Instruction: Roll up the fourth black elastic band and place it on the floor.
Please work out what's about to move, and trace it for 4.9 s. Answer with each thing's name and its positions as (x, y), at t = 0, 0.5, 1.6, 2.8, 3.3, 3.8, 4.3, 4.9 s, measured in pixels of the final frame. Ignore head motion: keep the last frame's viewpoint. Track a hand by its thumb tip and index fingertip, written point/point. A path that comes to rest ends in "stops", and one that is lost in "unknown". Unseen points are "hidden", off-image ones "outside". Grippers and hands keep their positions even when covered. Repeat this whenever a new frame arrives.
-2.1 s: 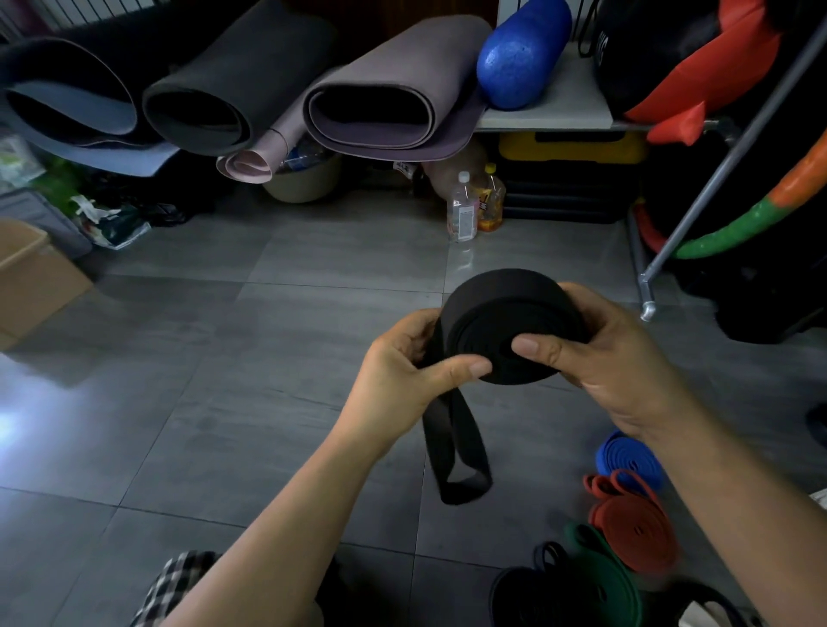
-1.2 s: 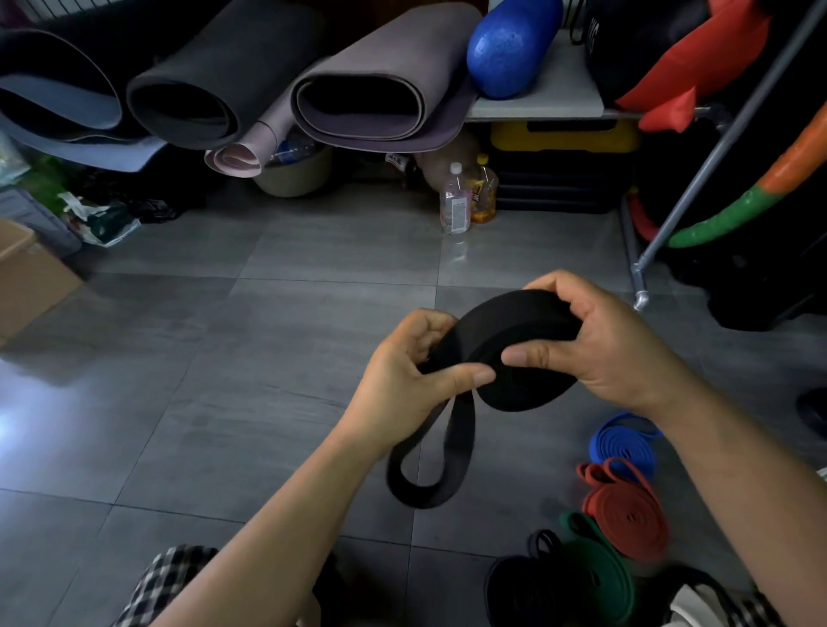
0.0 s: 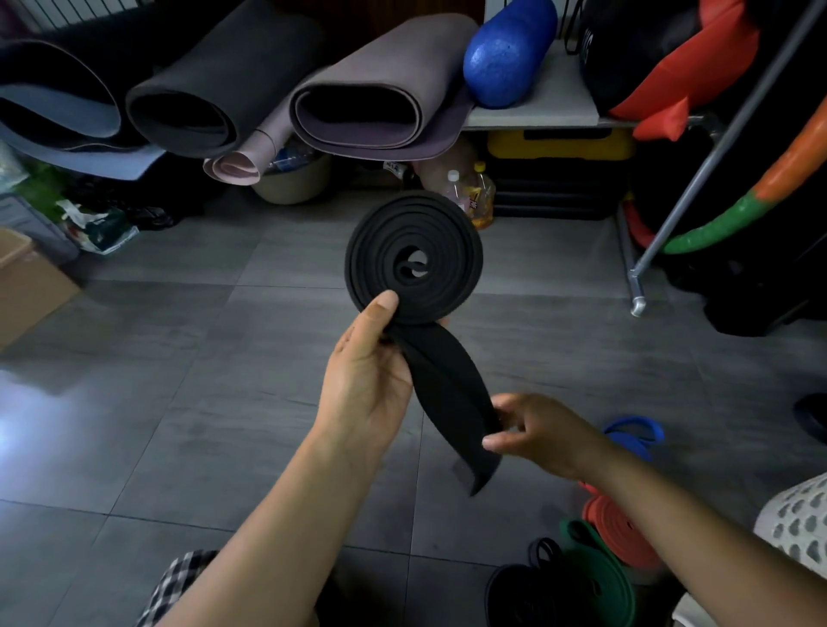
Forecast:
rolled black elastic band: (415, 265) (294, 244) (517, 350) (534, 390) (547, 348) (503, 358) (418, 516) (450, 536)
left hand: (398, 296)/(422, 279) (290, 274)/(303, 260) (478, 362)/(481, 328) (505, 374)/(509, 351) (495, 353)/(524, 354) (497, 360)/(479, 352) (415, 507)/(380, 485) (444, 531)/(428, 502)
right hand: (478, 438)/(478, 428) (540, 316)/(503, 346) (541, 345)/(534, 324) (529, 374)/(522, 350) (562, 312)/(541, 311) (535, 334)/(513, 354) (569, 534)/(576, 512) (521, 607)/(543, 615)

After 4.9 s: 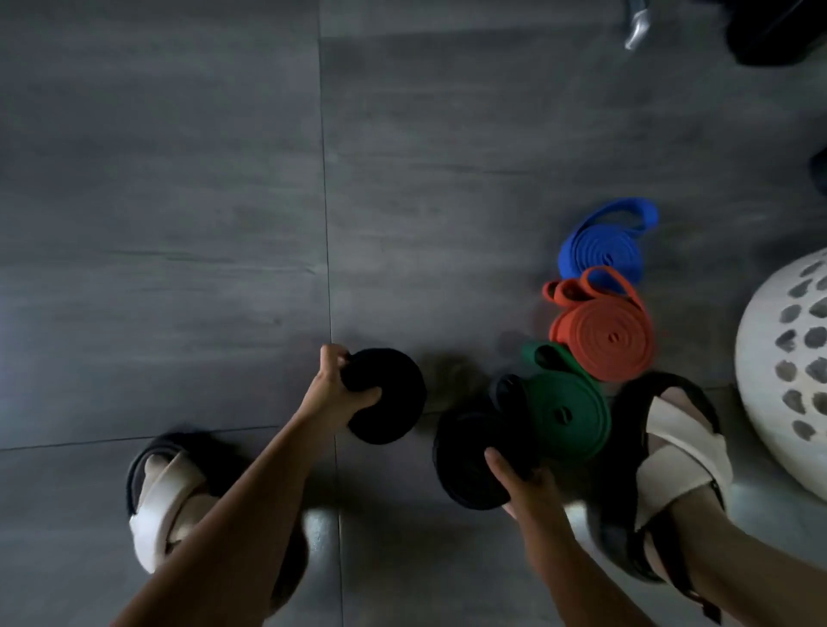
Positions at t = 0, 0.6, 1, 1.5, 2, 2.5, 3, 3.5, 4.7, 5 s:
stack of rolled black elastic bands: (479, 452) (476, 454) (476, 453) (470, 447) (443, 408) (349, 396) (352, 403) (354, 402) (356, 396) (355, 394)
left hand: (375, 390)/(348, 360) (359, 405)/(322, 394) (361, 407)/(323, 390) (360, 407)/(327, 393) (362, 407)/(327, 393) (353, 420)/(329, 393) (311, 425)/(314, 401) (313, 330)/(324, 319) (353, 398)/(326, 391) (362, 398)/(334, 386)
right hand: (479, 455)/(503, 450) (472, 455)/(517, 442) (471, 450)/(515, 437) (475, 442)/(506, 423) (449, 402)/(479, 363) (357, 396)/(325, 344) (352, 403)/(324, 352) (359, 403)/(326, 363) (364, 377)/(382, 353) (362, 383)/(379, 348)

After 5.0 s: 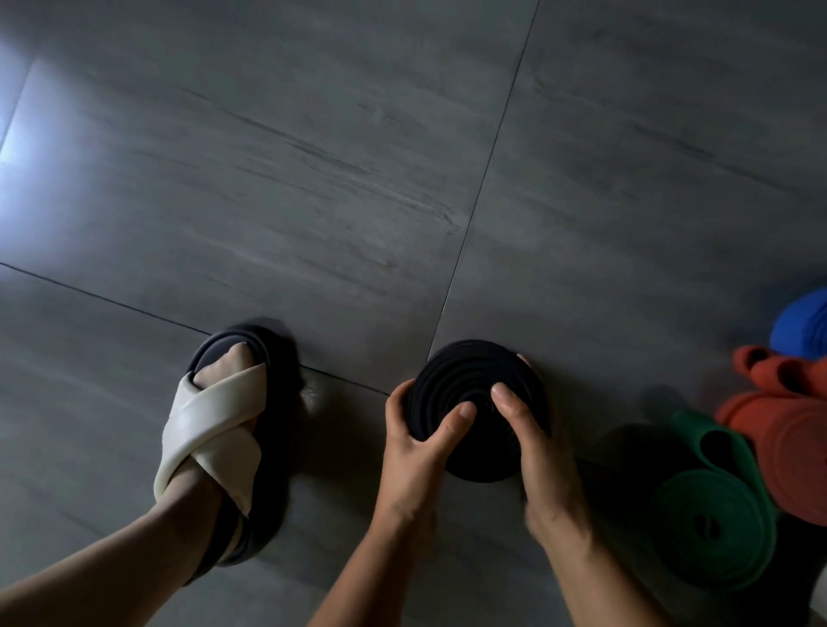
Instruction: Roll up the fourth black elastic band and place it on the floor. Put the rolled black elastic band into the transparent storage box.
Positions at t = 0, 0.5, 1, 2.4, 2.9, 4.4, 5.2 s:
stack of rolled black elastic bands: (476, 406) (450, 296) hidden hidden hidden outside outside
left hand: (483, 415)/(438, 373) (457, 298)/(413, 290) unknown
right hand: (487, 394)/(505, 348) (489, 231)/(482, 223) unknown

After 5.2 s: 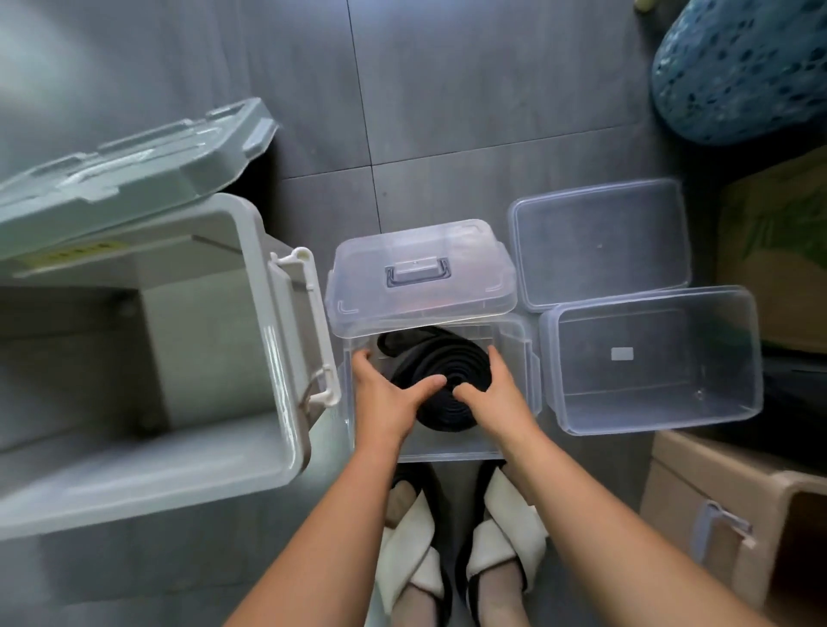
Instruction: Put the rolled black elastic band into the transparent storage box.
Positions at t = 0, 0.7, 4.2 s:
left hand: (442, 376)/(371, 345) (396, 374)/(388, 346) unknown

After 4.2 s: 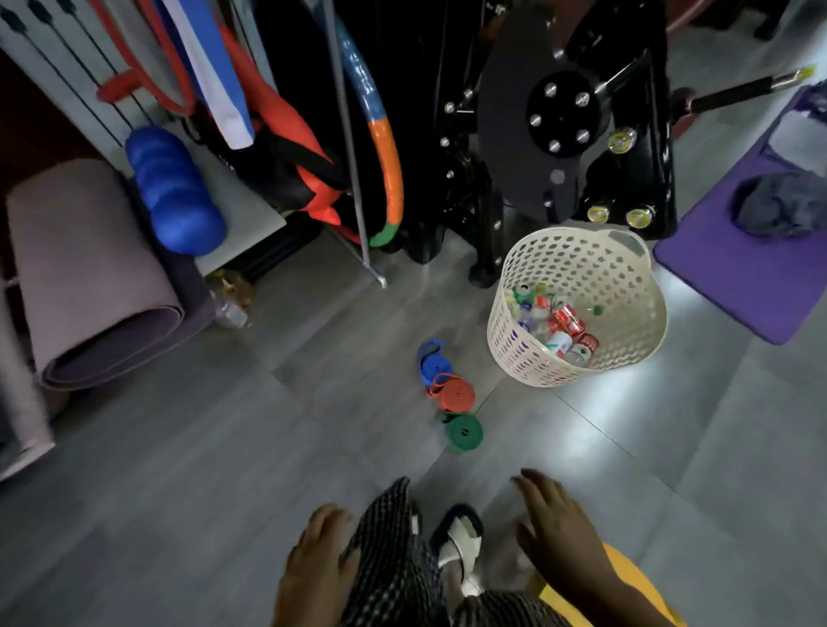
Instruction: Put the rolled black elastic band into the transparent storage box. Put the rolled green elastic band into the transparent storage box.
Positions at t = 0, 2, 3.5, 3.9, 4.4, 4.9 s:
rolled green elastic band: (464, 430) hidden hidden outside outside outside

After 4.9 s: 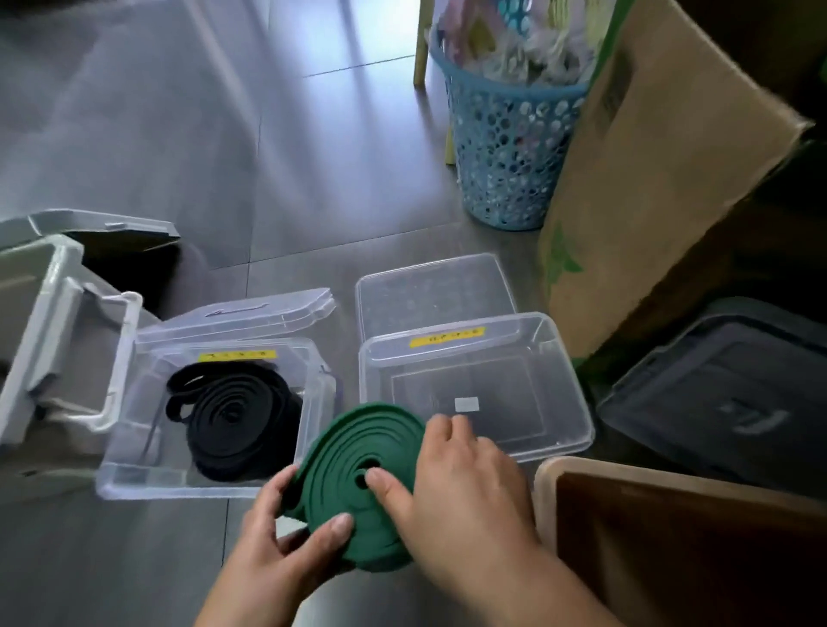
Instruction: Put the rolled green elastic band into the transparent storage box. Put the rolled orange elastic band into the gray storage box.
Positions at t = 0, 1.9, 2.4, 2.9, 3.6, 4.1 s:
rolled green elastic band: (367, 481) (459, 393) stops

